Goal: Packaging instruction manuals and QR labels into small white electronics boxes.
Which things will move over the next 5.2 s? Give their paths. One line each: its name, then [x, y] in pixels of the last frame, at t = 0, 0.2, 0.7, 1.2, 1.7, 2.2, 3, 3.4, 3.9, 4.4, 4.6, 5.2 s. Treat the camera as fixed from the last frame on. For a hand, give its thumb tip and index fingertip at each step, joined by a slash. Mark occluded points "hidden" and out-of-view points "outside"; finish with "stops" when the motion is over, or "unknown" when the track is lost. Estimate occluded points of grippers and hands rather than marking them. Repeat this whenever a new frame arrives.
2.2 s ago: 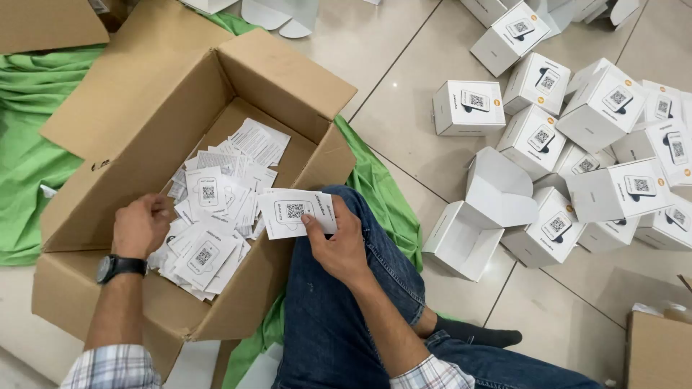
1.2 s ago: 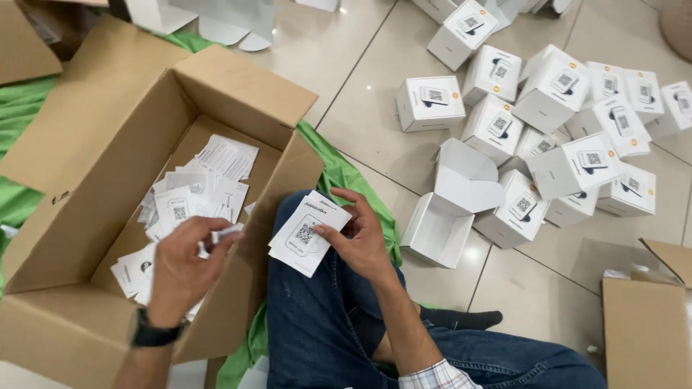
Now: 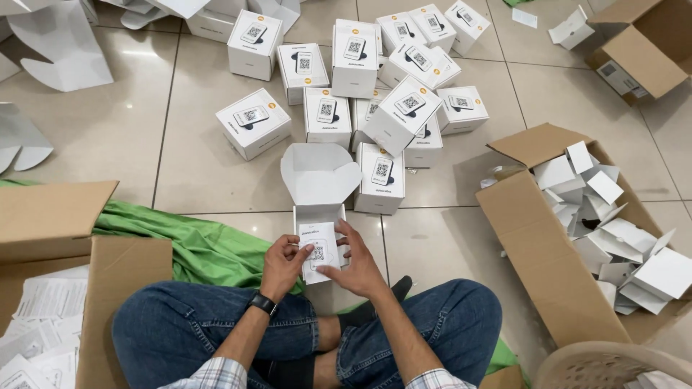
stack of white QR-code leaflets: [319, 253] [321, 250] [322, 249] [324, 247] [314, 245] [319, 243] [316, 241] [317, 241] [318, 237] [325, 233] stops
left hand: [311, 248]/[304, 244] [311, 243]/[306, 238] [315, 246]/[310, 240] [315, 246]/[303, 235] [311, 245]/[308, 243] [315, 248]/[310, 250] [315, 262]/[332, 244] [316, 261]/[331, 247] [316, 259]/[331, 246] [342, 249]/[346, 224] [385, 253]/[394, 227] [576, 366]/[600, 352]
right hand: [319, 270]/[341, 220] [320, 293]/[337, 216] [318, 286]/[338, 217] [336, 245]/[338, 229] [343, 258]/[341, 242] [341, 263]/[341, 251] [338, 266]/[338, 256] [340, 268]/[339, 258] [342, 267]/[342, 255] [349, 248]/[350, 234] [390, 251]/[392, 238] outside

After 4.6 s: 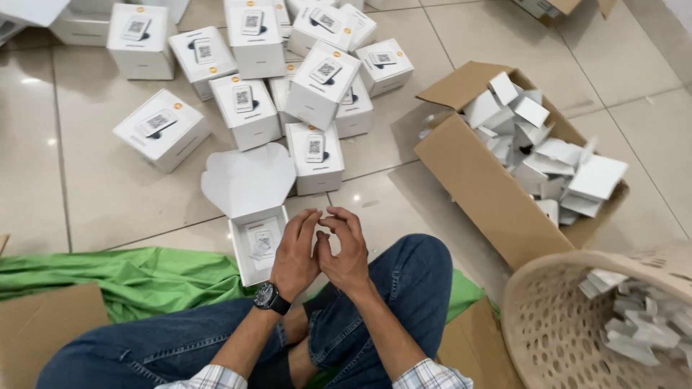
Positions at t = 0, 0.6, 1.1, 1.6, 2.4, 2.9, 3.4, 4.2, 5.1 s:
narrow folded white cardboard insert: hidden hidden hidden [550, 295] [278, 230] [262, 239] [262, 245] [262, 240] [265, 239]
left hand: [319, 239]/[320, 211] [516, 293]/[533, 274] [500, 278]/[506, 261] [496, 276]/[503, 259] [275, 246]/[263, 216] [249, 236]/[250, 225] [249, 233]/[248, 227] [258, 253]/[251, 233] [250, 258]/[257, 246]
right hand: [322, 236]/[322, 222] [551, 310]/[563, 305] [548, 282]/[579, 277] [520, 310]/[540, 308] [288, 299]/[284, 255] [289, 231]/[282, 214] [276, 270]/[273, 250] [279, 249]/[275, 238] [284, 245]/[280, 242]

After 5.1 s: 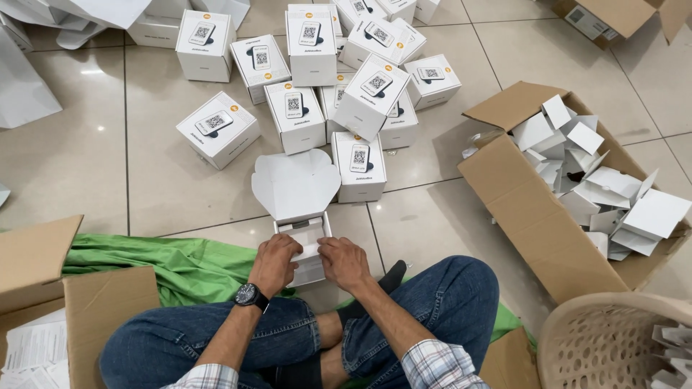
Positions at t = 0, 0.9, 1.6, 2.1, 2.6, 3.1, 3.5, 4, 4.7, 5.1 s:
wide white cardboard insert with notches: [655, 214] [655, 214] [660, 199] [677, 196] [418, 220] [301, 271] [302, 290] [300, 285] [295, 239] [298, 240]
left hand: [292, 265]/[299, 254] [528, 270]/[536, 254] [514, 258]/[520, 246] [517, 262]/[524, 250] [376, 235]/[392, 220] [300, 263]/[298, 235] [299, 265]/[306, 235] [280, 241]/[294, 241] [300, 265]/[271, 215] [276, 261]/[279, 229]
right hand: [325, 256]/[321, 253] [579, 209]/[583, 205] [602, 197]/[632, 202] [632, 206]/[645, 203] [434, 259]/[450, 220] [358, 270]/[343, 226] [321, 286]/[309, 250] [319, 305]/[304, 250] [308, 263]/[314, 218] [306, 267]/[319, 213]

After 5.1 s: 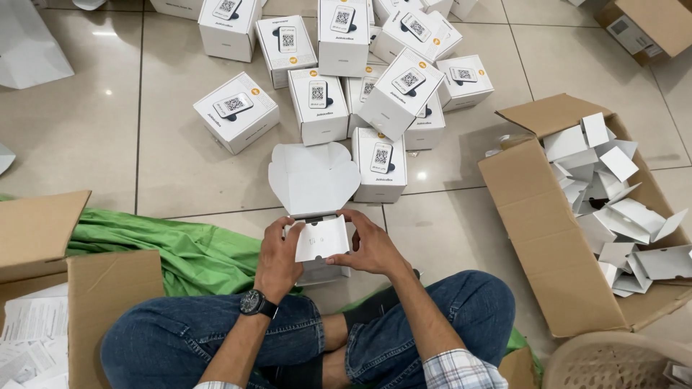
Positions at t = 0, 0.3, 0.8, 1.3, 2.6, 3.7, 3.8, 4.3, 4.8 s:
left hand: [294, 256]/[300, 224] [290, 250]/[305, 219] [303, 261]/[311, 213] [290, 253]/[302, 212] [294, 248]/[297, 207] [308, 240]/[290, 206] [309, 242]/[292, 206] [298, 238]/[295, 214] [295, 238]/[291, 218]
right hand: [326, 267]/[342, 211] [329, 264]/[346, 213] [326, 261]/[340, 208] [327, 267]/[335, 217] [333, 258]/[336, 219] [331, 260]/[344, 215] [330, 261]/[344, 216] [349, 224]/[357, 206] [345, 228]/[344, 211]

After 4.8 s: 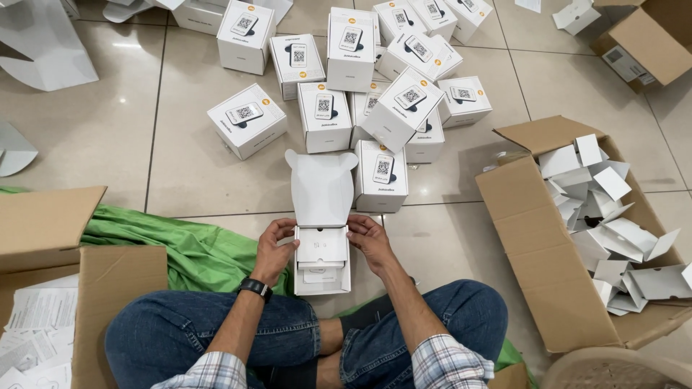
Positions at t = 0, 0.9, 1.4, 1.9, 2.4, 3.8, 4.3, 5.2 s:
white electronics box with hinged lid: [322, 251] [323, 253] [326, 254] [332, 242] [335, 241] [335, 242] [334, 241] [327, 249]
left hand: [298, 243]/[295, 223] [297, 238]/[297, 231] [296, 230]/[297, 224] [311, 247]/[305, 208] [316, 252]/[306, 210] [306, 263]/[300, 207] [309, 260]/[304, 209] [282, 239]/[299, 216]
right hand: [347, 234]/[346, 218] [353, 231]/[350, 225] [356, 229]/[351, 229] [374, 216]/[356, 210] [365, 217]/[354, 208] [353, 239]/[350, 206] [353, 241]/[350, 208] [347, 255]/[344, 211]

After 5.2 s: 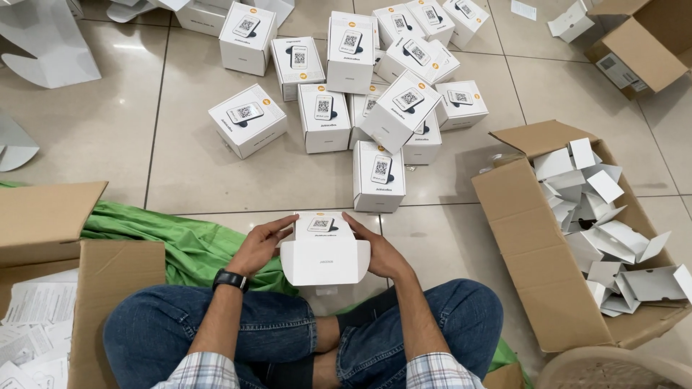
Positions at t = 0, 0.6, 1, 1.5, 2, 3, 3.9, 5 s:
white electronics box with hinged lid: [325, 250] [325, 254] [324, 251] [321, 252] [329, 229] stops
left hand: [281, 239]/[299, 217] [297, 232]/[297, 212] [304, 245]/[308, 219] [312, 251]/[286, 218] [298, 245]/[298, 210] [307, 238]/[296, 206] stops
right hand: [345, 255]/[343, 212] [356, 246]/[346, 222] [344, 237]/[346, 216] [338, 239]/[343, 218] [379, 214]/[351, 224] [357, 233]/[357, 202] [354, 245]/[361, 206] [334, 262]/[363, 204]

